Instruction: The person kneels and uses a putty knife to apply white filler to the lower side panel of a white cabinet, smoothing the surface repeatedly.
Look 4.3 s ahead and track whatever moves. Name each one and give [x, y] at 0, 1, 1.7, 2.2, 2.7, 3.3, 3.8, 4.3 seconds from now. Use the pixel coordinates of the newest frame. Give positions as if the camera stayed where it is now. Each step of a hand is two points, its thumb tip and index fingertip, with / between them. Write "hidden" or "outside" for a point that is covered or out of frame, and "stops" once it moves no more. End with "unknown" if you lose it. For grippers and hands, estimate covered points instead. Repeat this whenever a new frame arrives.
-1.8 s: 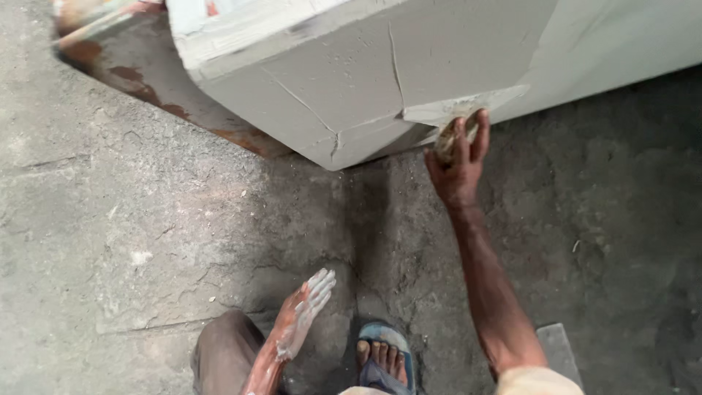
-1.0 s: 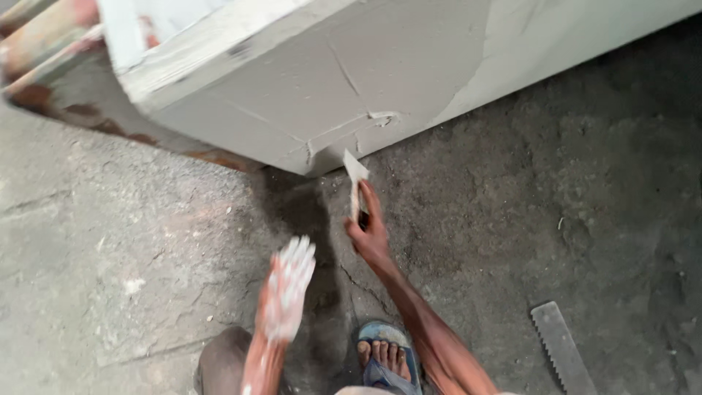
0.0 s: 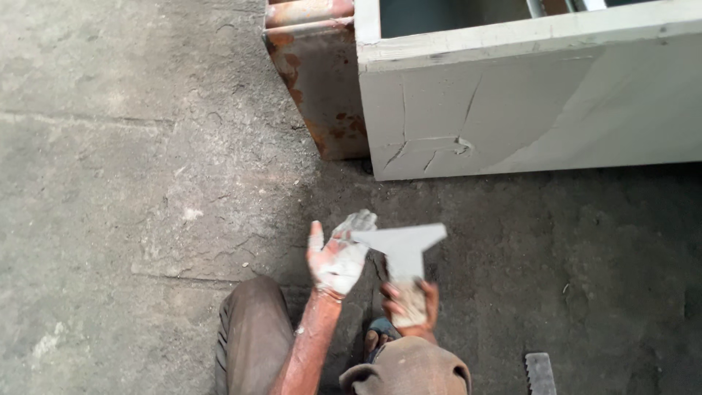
wide T-shaped putty knife: [405, 261] [419, 103] [413, 163] [401, 250] [412, 193] [416, 97] [409, 147] [421, 230]
left hand: [306, 220]/[352, 209] [271, 266]/[303, 253] [297, 238]/[327, 227] [320, 223]/[356, 215] [275, 214]/[313, 197] [279, 255]/[309, 241] [278, 251]/[309, 238] [324, 205]/[347, 203]
right hand: [431, 284]/[409, 263] [394, 145]/[415, 100] [399, 199]/[412, 161] [394, 295]/[390, 257] [400, 229]/[420, 193] [397, 140]/[411, 99] [396, 172]/[406, 142] [414, 252]/[412, 222]

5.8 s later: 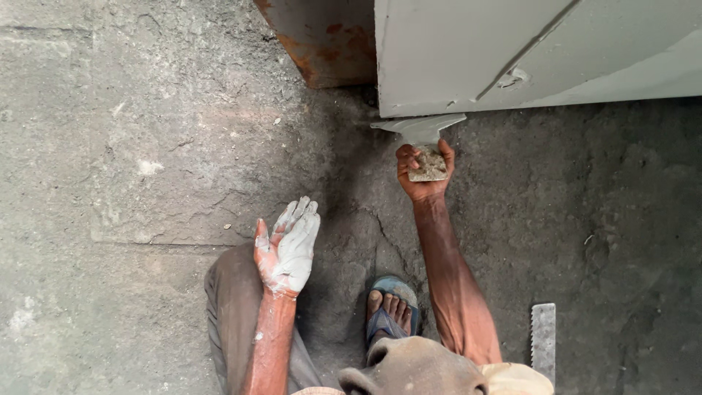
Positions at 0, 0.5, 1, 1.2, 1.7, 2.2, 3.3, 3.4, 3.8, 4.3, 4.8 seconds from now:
wide T-shaped putty knife: [422, 140] [431, 140] [430, 225] [387, 230] [429, 222] [396, 272] [404, 235] [420, 233] [432, 252] outside outside
left hand: [258, 221]/[294, 202] [253, 235]/[289, 217] [309, 206]/[350, 200] [308, 200]/[345, 187] [293, 171]/[358, 155] [360, 181]/[403, 212] [344, 180]/[393, 163] [339, 174]/[387, 150] [381, 129]/[449, 141] [364, 203]/[393, 208] [358, 212]/[385, 220]
right hand: [443, 142]/[424, 139] [450, 132]/[426, 131] [460, 247]/[429, 234] [384, 277]/[379, 231] [431, 240]/[427, 199] [448, 268]/[402, 287] [407, 288]/[414, 238] [424, 287]/[427, 234] [448, 298]/[434, 245] outside [652, 61]/outside

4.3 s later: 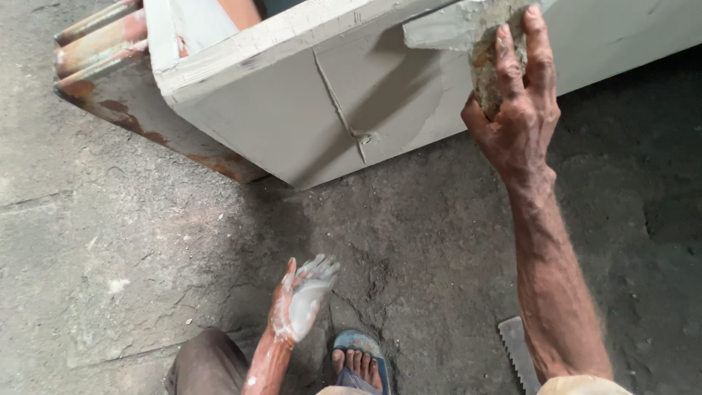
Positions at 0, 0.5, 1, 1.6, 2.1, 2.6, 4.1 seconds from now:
wide T-shaped putty knife: [491, 42] [469, 30] [455, 106] [352, 241] [353, 257] [470, 50] [416, 240]
left hand: [291, 259]/[326, 255] [294, 268]/[326, 268] [299, 248]/[332, 244] [307, 202]/[340, 181] [288, 168]/[364, 169] [287, 241]/[320, 235] [355, 256]/[366, 252]
right hand: [485, 98]/[502, 42] [448, 85]/[474, 27] [431, 133]/[461, 106] [362, 288]/[361, 237] [373, 301]/[361, 252] [461, 99]/[488, 44] [438, 264]/[401, 252]

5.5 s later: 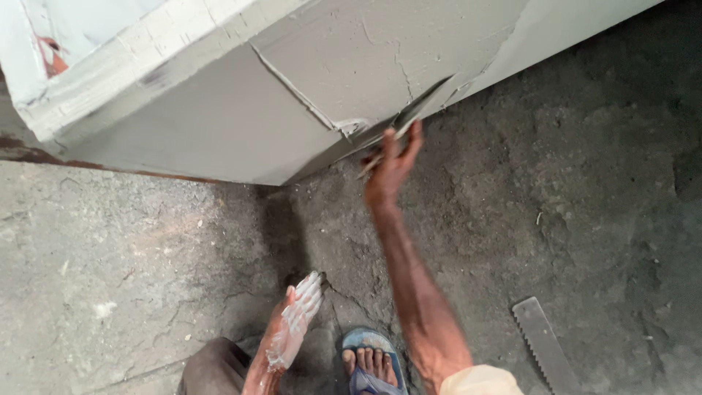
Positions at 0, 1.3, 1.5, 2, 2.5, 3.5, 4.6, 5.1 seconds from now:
wide T-shaped putty knife: [403, 132] [392, 277] [422, 242] [340, 78] [334, 58] [391, 273] [330, 53] [316, 52]
left hand: [289, 286]/[313, 276] [216, 275]/[267, 242] [206, 281]/[256, 252] [227, 321]/[266, 297] [236, 324]/[274, 299] [259, 257]/[308, 235] [222, 313]/[256, 282] [233, 312]/[265, 284]
right hand: [389, 134]/[418, 125] [411, 297]/[381, 273] [446, 264]/[416, 235] [338, 142]/[340, 81] [335, 126]/[332, 74] [429, 311]/[381, 284] [331, 118]/[330, 59] [331, 116]/[317, 63]

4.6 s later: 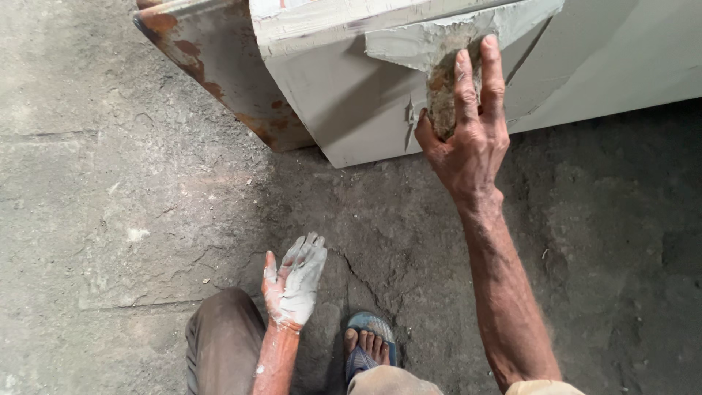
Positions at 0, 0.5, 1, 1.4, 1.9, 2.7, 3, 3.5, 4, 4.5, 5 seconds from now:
wide T-shaped putty knife: [455, 60] [442, 58] [415, 160] [434, 258] [371, 246] [433, 168] [430, 166] [444, 161] [435, 220] [341, 259] [400, 216]
left hand: [266, 255]/[300, 238] [271, 259]/[303, 243] [295, 212]/[327, 199] [318, 221]/[359, 211] [256, 214]/[310, 182] [255, 260]/[290, 242] [254, 264]/[290, 245] [259, 270]/[294, 251] [299, 217]/[341, 215] [274, 225]/[312, 201] [251, 246]/[290, 226]
right hand: [427, 111]/[462, 64] [423, 111]/[451, 64] [411, 205]/[425, 160] [437, 290]/[415, 256] [384, 291]/[381, 247] [453, 169]/[437, 170] [449, 166]/[431, 170] [462, 148]/[439, 149] [468, 232]/[439, 219] [359, 306]/[351, 258] [418, 218]/[396, 215]

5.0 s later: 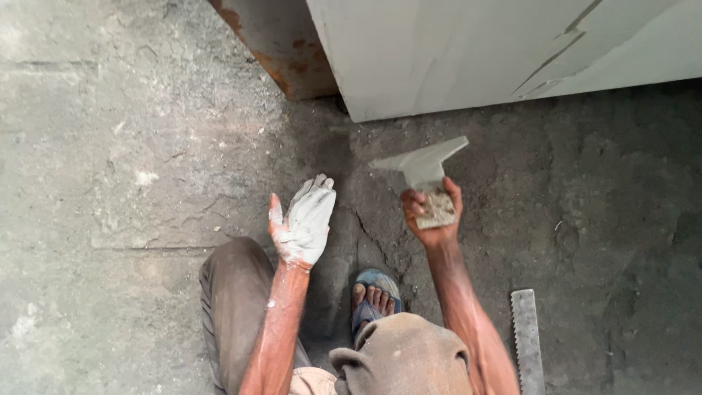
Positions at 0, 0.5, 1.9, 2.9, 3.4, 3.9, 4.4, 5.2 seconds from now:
wide T-shaped putty knife: [426, 178] [402, 140] [384, 223] [505, 7] [458, 134] [410, 225] [426, 207] [401, 264]
left hand: [271, 196]/[311, 179] [253, 225]/[288, 206] [266, 172]/[321, 143] [277, 215]/[314, 199] [298, 204]/[332, 193] [312, 188]/[364, 177] [312, 158]/[376, 146] [337, 149]/[398, 135]
right hand: [445, 181]/[421, 176] [421, 138]/[402, 135] [394, 272]/[387, 224] [482, 67]/[523, 4] [444, 176]/[461, 138] [402, 274]/[397, 234] [430, 235]/[428, 193] [437, 265]/[395, 265]

